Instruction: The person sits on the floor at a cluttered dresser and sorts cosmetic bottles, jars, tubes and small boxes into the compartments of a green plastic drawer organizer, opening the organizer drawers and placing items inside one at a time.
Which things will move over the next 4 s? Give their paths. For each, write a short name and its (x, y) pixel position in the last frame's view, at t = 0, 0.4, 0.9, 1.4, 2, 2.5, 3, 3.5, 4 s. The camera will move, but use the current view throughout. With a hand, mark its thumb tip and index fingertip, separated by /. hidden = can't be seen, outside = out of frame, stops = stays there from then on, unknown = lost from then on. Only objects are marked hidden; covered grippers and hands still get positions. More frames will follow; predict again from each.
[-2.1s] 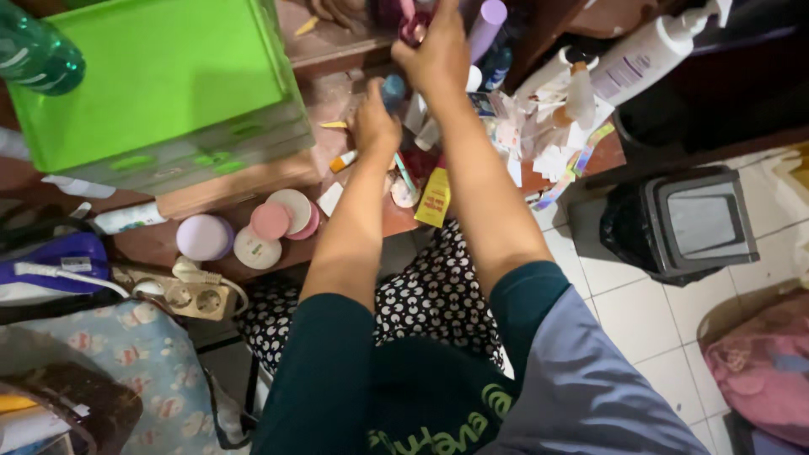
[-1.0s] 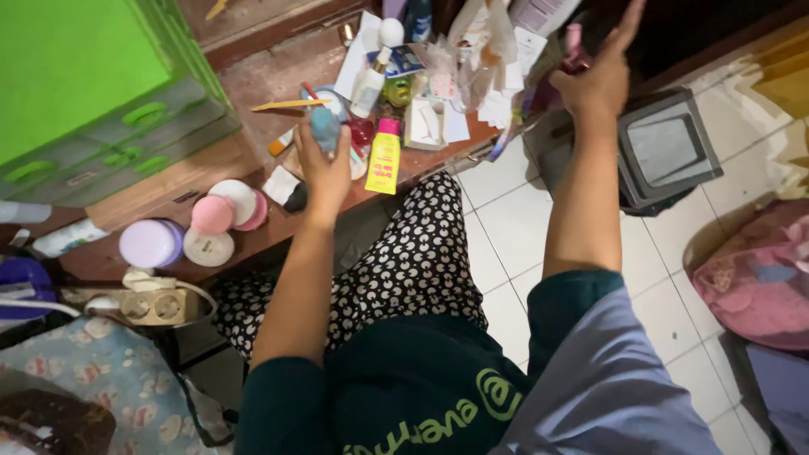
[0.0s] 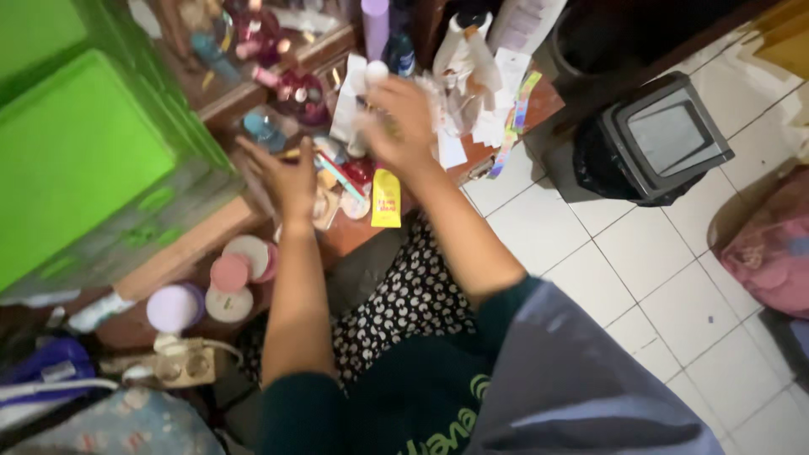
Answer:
bunch of white paper scraps: (503, 104) (501, 84) (500, 91) (623, 126) (651, 137) (624, 143) (669, 144) (634, 130) hidden
gray trash bin swing lid: (670, 134) (670, 134) (670, 134) (670, 134) (701, 118) (689, 126) (715, 112) (696, 124) (690, 120)
left hand: (309, 138)/(230, 130) (354, 137)/(286, 129) (494, 151)/(488, 145) (527, 113)/(513, 68) (494, 105)/(469, 91) (517, 120)/(508, 102) (628, 121)/(624, 135) (685, 127)/(660, 127) (619, 158)/(618, 143)
right hand: (376, 113)/(384, 88) (470, 137)/(490, 88) (495, 108)/(506, 99) (616, 141)/(617, 130) (646, 142)/(653, 145) (612, 147)/(619, 153) (663, 150)/(662, 136) (625, 156)/(639, 156) (651, 128)/(675, 134)

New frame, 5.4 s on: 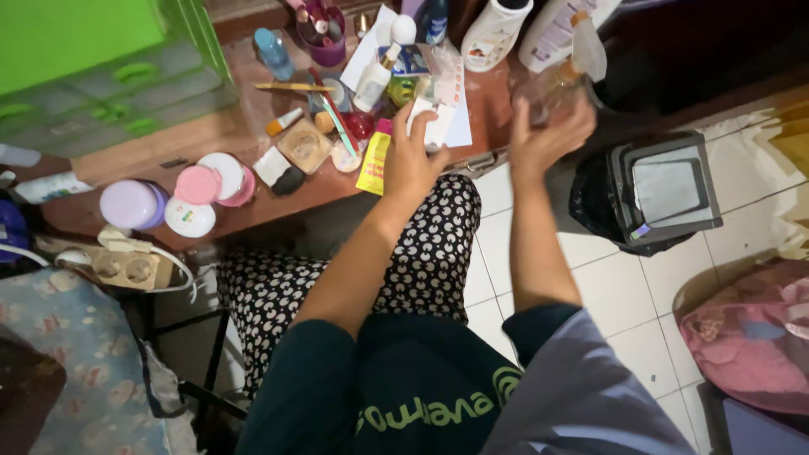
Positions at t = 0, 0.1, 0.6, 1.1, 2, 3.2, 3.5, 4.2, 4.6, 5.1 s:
small open white box: (430, 124) (430, 126) (493, 121) (495, 97) stops
pink and white flat packet: (446, 78) (446, 78) (523, 81) (396, 133) (265, 181) (106, 258) (22, 251) (134, 110) (112, 121) (105, 100)
blue photo strip: (407, 61) (407, 61) (407, 61) (407, 61) (306, 148) (177, 226) (135, 216) (183, 111) (175, 104) (166, 106)
clear organizer drawer with green handle: (137, 125) (137, 125) (137, 125) (137, 125) (137, 125) (131, 124) (84, 156) stops
left hand: (446, 149)/(434, 116) (446, 151)/(433, 121) (490, 154)/(495, 120) (400, 125)/(403, 104) (268, 158)/(273, 125) (135, 227)/(122, 221) (89, 207)/(41, 206) (163, 120)/(157, 105) (153, 131)/(139, 116) (148, 115)/(152, 108)
right hand: (509, 104)/(554, 85) (479, 111)/(501, 87) (544, 100)/(542, 82) (445, 141)/(435, 116) (347, 137)/(339, 126) (181, 131)/(172, 129) (191, 198)/(188, 166) (190, 126)/(205, 98) (172, 152)/(204, 91) (158, 146)/(170, 104)

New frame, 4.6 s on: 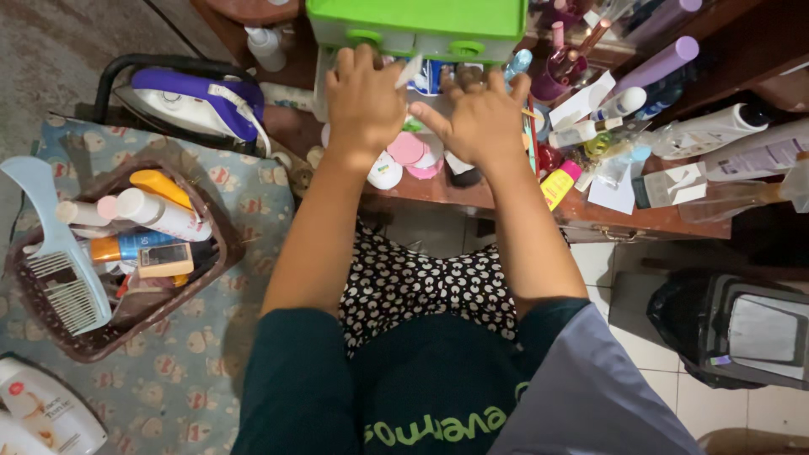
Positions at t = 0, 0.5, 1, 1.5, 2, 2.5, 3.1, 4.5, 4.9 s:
pink and white flat packet: (408, 72) (409, 54) (447, 83) (475, 90) (474, 79) (474, 79) (474, 79) hidden hidden
small dark red jar: (547, 158) (547, 158) (547, 158) (547, 158) (547, 158) (547, 158) (547, 158) (453, 153) (358, 120)
left hand: (402, 90)/(398, 74) (405, 77)/(403, 72) (450, 82)/(439, 56) (446, 90)/(430, 73) (430, 123)/(449, 86) (471, 117)/(464, 89) (442, 136)/(438, 99) (449, 144)/(447, 125) (379, 120)/(355, 106)
right hand: (414, 113)/(452, 77) (412, 105)/(428, 76) (465, 100)/(482, 69) (490, 91)/(492, 80) (443, 115)/(467, 85) (585, 145)/(613, 120) (559, 167)/(578, 150) (451, 167)/(461, 149) (417, 158)/(420, 132)

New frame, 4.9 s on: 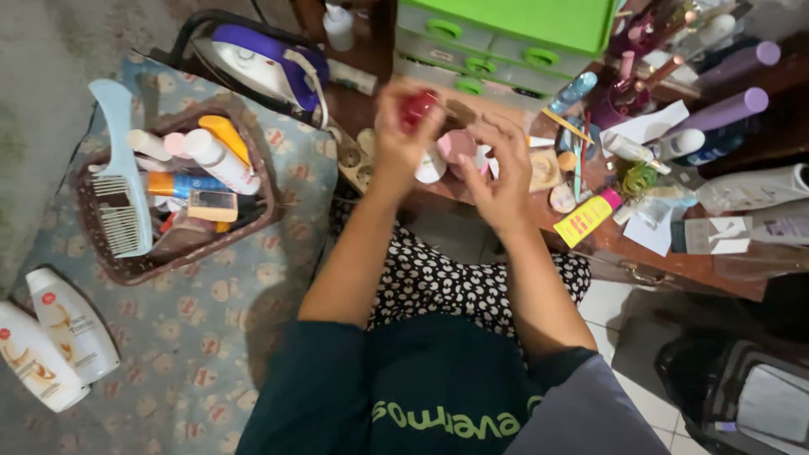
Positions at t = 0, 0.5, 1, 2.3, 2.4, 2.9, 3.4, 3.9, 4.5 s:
blue photo strip with white back: (647, 125) (647, 125) (647, 125) (647, 125) (647, 125) (629, 130) (637, 127) (674, 174) (602, 189)
white dropper bottle: (631, 150) (631, 150) (631, 150) (631, 150) (631, 150) (588, 145) (566, 151) (582, 151) (580, 161)
yellow tube with pink cap: (587, 217) (587, 217) (585, 214) (601, 198) stops
right hand: (467, 156)/(476, 131) (500, 190)/(505, 181) (586, 206)/(587, 207) (604, 151)/(617, 137) (606, 153)/(617, 138) (597, 154)/(601, 150) (593, 139)/(614, 147) (677, 205)/(691, 190) (609, 196)/(610, 192)

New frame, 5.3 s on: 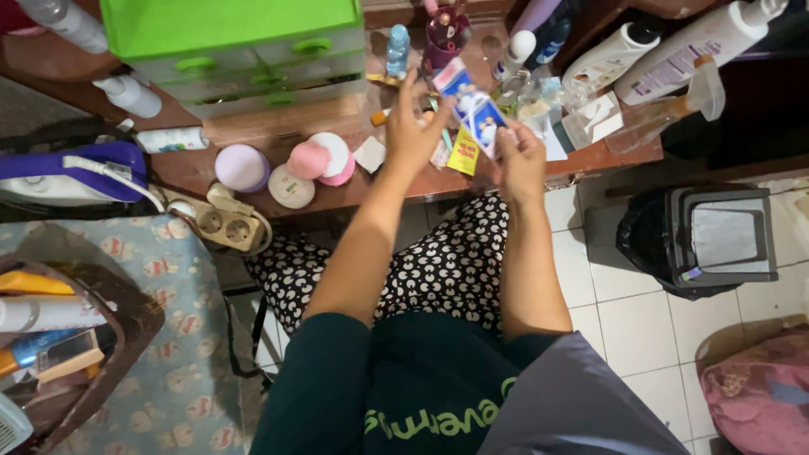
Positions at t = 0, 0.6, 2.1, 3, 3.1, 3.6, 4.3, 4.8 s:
blue photo strip with white back: (471, 106) (420, 138) (221, 133) (309, 84) (309, 85) (305, 83) (296, 67) hidden
clear organizer drawer with green handle: (278, 96) (278, 96) (290, 80) (291, 93) (291, 93) (291, 93) (268, 104) (285, 89)
white dropper bottle: (408, 103) (389, 92) stops
small thin wrapper scrap: hidden hidden hidden hidden hidden hidden (508, 143) (511, 117)
left hand: (449, 104)/(414, 72) (402, 105)/(407, 93) (166, 158)/(158, 148) (293, 62)/(296, 58) (289, 62)/(296, 57) (304, 102)/(277, 90) (320, 113)/(300, 83) (300, 78)/(253, 26)
right hand: (500, 132)/(494, 122) (457, 151)/(454, 144) (294, 93)/(287, 83) (325, 109)/(329, 94) (325, 113)/(325, 89) (305, 134)/(326, 70) (325, 127)/(316, 79) (495, 115)/(512, 98)

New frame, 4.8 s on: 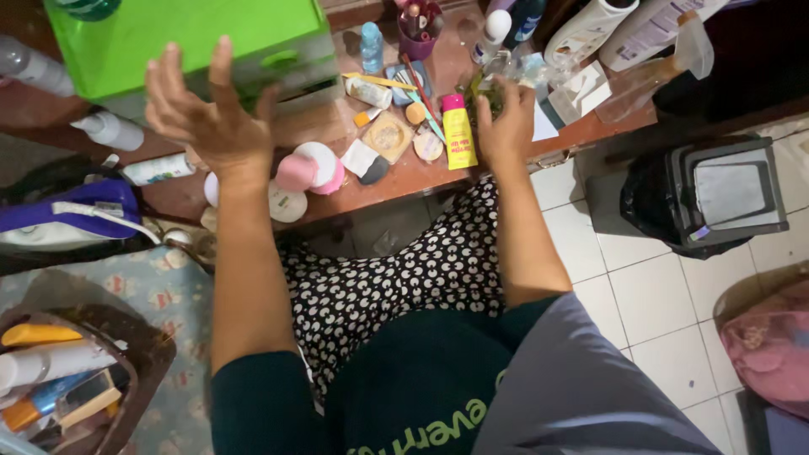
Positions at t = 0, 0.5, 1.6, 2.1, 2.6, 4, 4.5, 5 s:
clear glass bottle: (501, 66) (501, 66) (501, 66) (500, 66) (468, 51) (429, 118) (427, 115) (448, 79)
small thin wrapper scrap: (496, 101) (498, 117) (715, 203) hidden hidden hidden hidden hidden
clear plastic wrapper: (521, 93) (521, 93) (521, 93) (521, 93) (521, 93) (517, 108) (531, 81) (691, 216)
left hand: (276, 91)/(220, 46) (440, 137)/(433, 113) (502, 120)/(500, 82) (538, 131)/(539, 72) (486, 60)/(468, 43) (447, 146)/(444, 112) (442, 147)/(441, 114) (451, 105)/(445, 62)
right hand: (480, 100)/(495, 80) (495, 126)/(497, 117) (742, 208)/(741, 210) (675, 219)/(691, 222) (556, 151)/(559, 139) (507, 116)/(506, 98) (540, 93)/(544, 84) (709, 208)/(706, 213)

